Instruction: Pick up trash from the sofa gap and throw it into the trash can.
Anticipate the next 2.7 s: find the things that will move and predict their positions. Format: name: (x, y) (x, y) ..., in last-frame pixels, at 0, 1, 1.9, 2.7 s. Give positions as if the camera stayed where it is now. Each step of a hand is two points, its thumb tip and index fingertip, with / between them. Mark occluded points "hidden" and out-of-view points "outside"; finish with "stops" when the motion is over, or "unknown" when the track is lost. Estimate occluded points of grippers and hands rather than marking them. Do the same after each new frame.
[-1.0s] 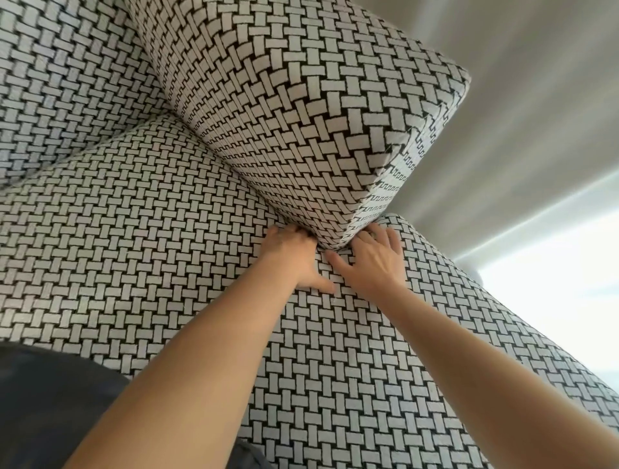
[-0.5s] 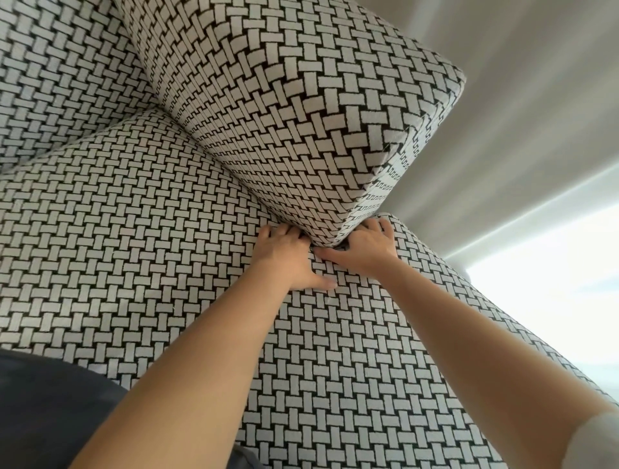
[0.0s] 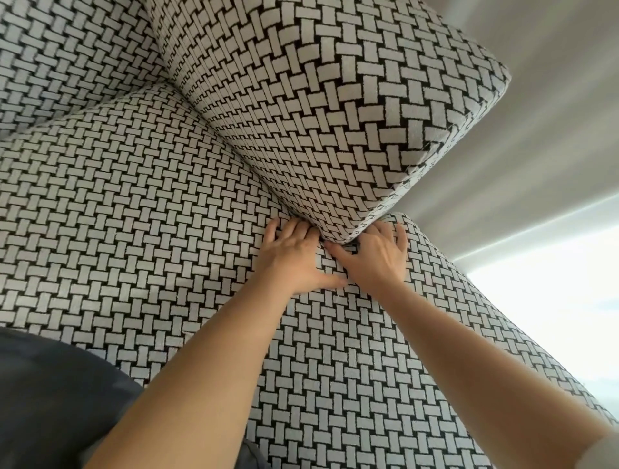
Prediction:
left hand: (351, 277)/(318, 218) (350, 277)/(318, 221) (345, 275)/(317, 222) (279, 327)/(276, 277)
right hand: (325, 241)/(349, 234) (346, 240)/(353, 230) (352, 256)/(350, 264) (294, 267)/(295, 265)

